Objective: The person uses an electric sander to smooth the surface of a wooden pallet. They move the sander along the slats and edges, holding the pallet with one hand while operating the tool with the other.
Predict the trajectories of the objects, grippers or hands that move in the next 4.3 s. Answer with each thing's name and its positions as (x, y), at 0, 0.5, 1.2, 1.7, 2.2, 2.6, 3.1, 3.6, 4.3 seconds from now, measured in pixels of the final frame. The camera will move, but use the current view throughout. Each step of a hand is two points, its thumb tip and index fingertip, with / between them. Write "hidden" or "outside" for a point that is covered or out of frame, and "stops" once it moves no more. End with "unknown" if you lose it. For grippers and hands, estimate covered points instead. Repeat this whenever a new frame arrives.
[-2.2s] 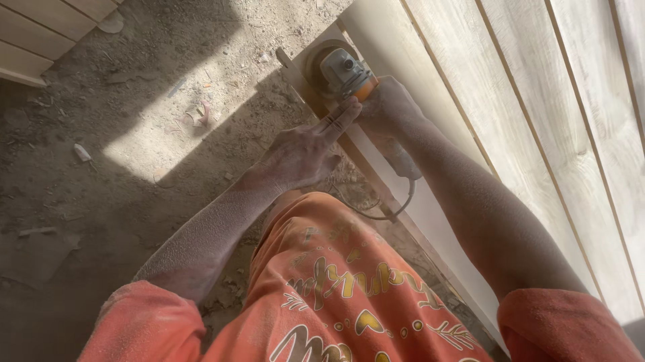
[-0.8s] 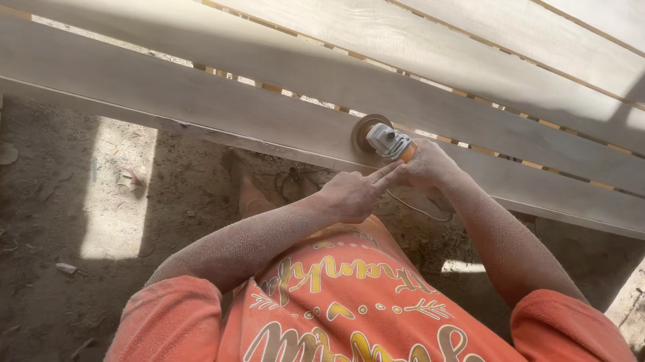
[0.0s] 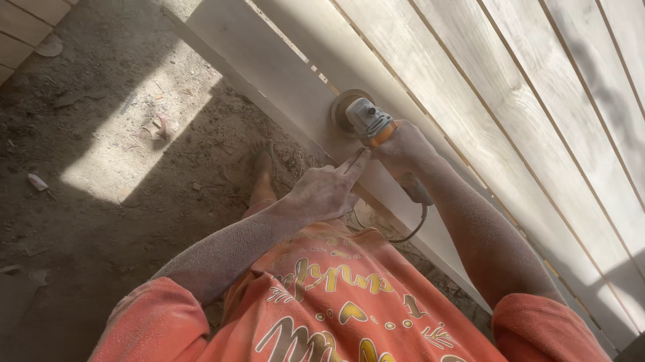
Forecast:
orange and grey electric disc sander: (383, 135) (259, 17) (372, 170) (474, 254) (449, 229) (416, 168) (497, 257) (568, 324) outside
left hand: (354, 201)/(364, 150) (220, 141)/(206, 112) (261, 114)/(255, 69) (308, 169)/(315, 132) (342, 185)/(339, 178) (328, 136)/(329, 111) (416, 180)/(434, 149) (498, 258)/(514, 232) (508, 265)/(518, 236)
right hand: (366, 152)/(373, 143) (248, 42)/(268, 26) (361, 184)/(369, 171) (461, 269)/(466, 258) (442, 246)/(445, 238) (405, 190)/(413, 186) (485, 256)/(487, 257) (563, 322)/(563, 324) (608, 351)/(600, 351)

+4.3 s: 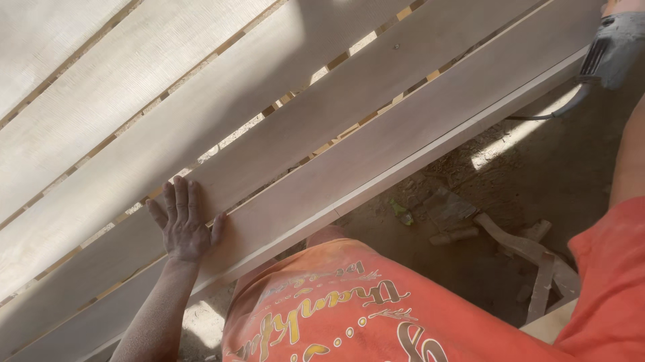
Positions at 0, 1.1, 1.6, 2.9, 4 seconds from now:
orange and grey electric disc sander: (615, 35) (450, 98) outside (528, 90) (497, 192)
left hand: (223, 211)/(190, 178) (231, 219)/(191, 196) (266, 189)/(222, 179) (275, 229)/(249, 217) (299, 235)/(293, 235)
right hand: outside (431, 126)/(456, 92) outside (527, 131)/(522, 104) (486, 216)/(488, 192)

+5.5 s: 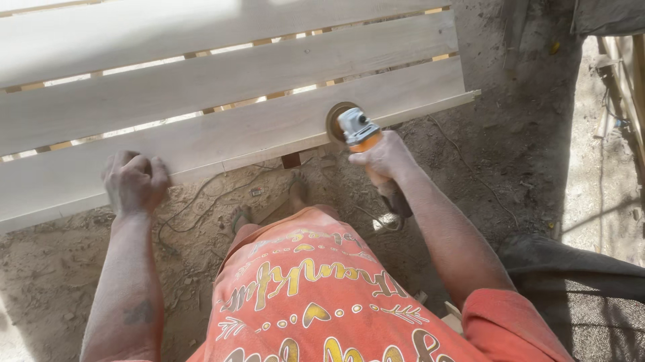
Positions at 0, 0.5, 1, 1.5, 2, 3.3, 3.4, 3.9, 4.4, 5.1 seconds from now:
orange and grey electric disc sander: (367, 145) (270, 179) (453, 134) (466, 121) (195, 201) (40, 255) outside (91, 244) (99, 237) outside
left hand: (160, 160)/(158, 176) (146, 163)/(147, 180) (138, 164)/(143, 185) (141, 164)/(137, 190) outside outside outside outside outside outside
right hand: (351, 159)/(363, 149) (261, 199)/(274, 182) (436, 137)/(446, 132) (449, 126)/(459, 119) (178, 217)/(198, 202) (12, 276)/(52, 255) outside (62, 257)/(102, 243) (73, 240)/(109, 230) outside

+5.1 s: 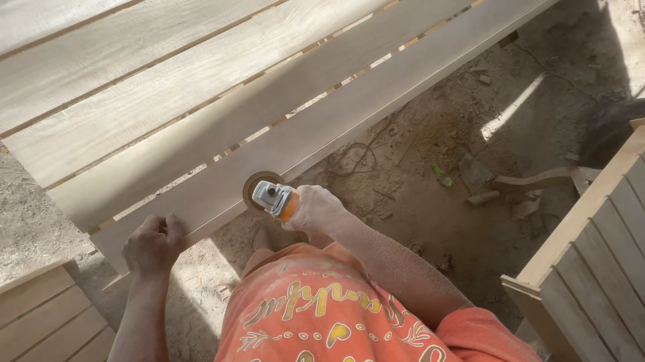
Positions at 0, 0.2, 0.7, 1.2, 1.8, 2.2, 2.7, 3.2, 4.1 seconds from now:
orange and grey electric disc sander: (286, 206) (339, 178) (385, 141) (175, 267) (224, 253) (160, 283) (247, 236) (394, 142) (193, 252)
left hand: (172, 214)/(169, 225) (171, 217)/(170, 229) (171, 206)/(169, 218) (174, 329)/(164, 286) (204, 312)/(209, 272) (150, 347)/(143, 303) (230, 296)/(235, 245) (371, 175)/(391, 137) (202, 314)/(179, 270)
right hand: (286, 223)/(296, 203) (328, 194)/(338, 182) (367, 144)/(375, 138) (173, 270)/(185, 265) (227, 257)/(236, 255) (160, 290)/(173, 283) (237, 239)/(248, 234) (385, 143)/(385, 146) (197, 263)/(203, 252)

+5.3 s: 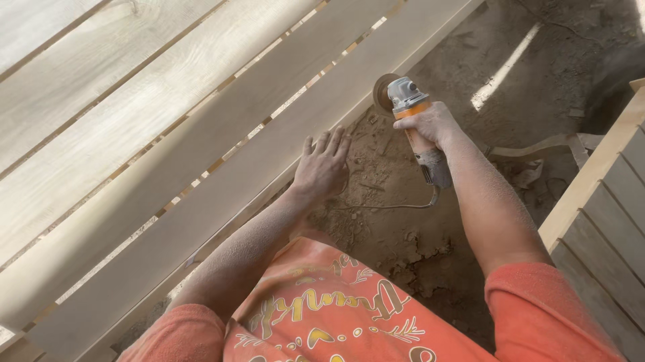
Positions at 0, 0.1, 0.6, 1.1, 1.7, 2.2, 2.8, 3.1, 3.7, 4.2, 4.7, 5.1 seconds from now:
orange and grey electric disc sander: (415, 119) (439, 95) (398, 112) (186, 299) (133, 347) (352, 155) outside outside outside outside outside outside
black power cord: (383, 207) (383, 207) (383, 207) (383, 207) (383, 207) (383, 207) (383, 207) (383, 207) (383, 207) (383, 207) (383, 207) outside
left hand: (344, 168)/(348, 134) (331, 164)/(332, 132) (241, 245)/(234, 216) outside outside (263, 225)/(242, 197) (387, 95)/(366, 66) (448, 49)/(432, 14) outside outside outside (615, 30)/(612, 36)
right hand: (397, 125)/(406, 116) (421, 98)/(430, 91) (380, 122)/(387, 111) (186, 324)/(193, 296) outside/(149, 343) (346, 174)/(353, 157) outside outside outside outside outside outside

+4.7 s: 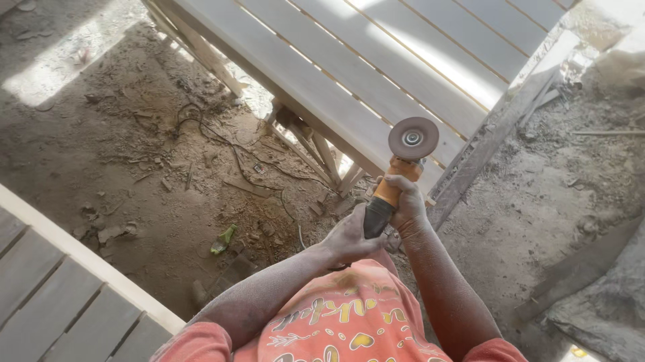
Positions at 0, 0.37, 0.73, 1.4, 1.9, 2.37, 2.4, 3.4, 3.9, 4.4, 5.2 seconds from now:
orange and grey electric disc sander: (397, 179) (529, 152) (514, 191) (483, 191) (447, 167) (379, 116) (380, 119) (442, 161) (348, 89) (264, 21) (365, 101)
black power cord: (297, 229) (365, 263) (430, 288) (509, 359) (466, 324) (422, 311) (422, 312) (444, 308) (302, 245) (235, 159) (269, 204)
left hand: (384, 242)/(372, 216) (291, 288)/(286, 288) (391, 325)/(379, 300) outside (555, 353)/(537, 357) (514, 331)/(496, 337) (514, 332)/(496, 338) (542, 348)/(514, 356) (404, 262)/(396, 271) (333, 166)/(328, 179) (366, 243)/(355, 253)
right hand: (392, 174)/(390, 170) (519, 149)/(516, 141) (503, 201)/(503, 192) (480, 209)/(481, 198) (437, 180)/(440, 171) (371, 128)/(376, 118) (373, 130)/(378, 120) (436, 177)/(441, 166) (342, 104)/(350, 96) (261, 35)/(268, 26) (356, 112)/(360, 105)

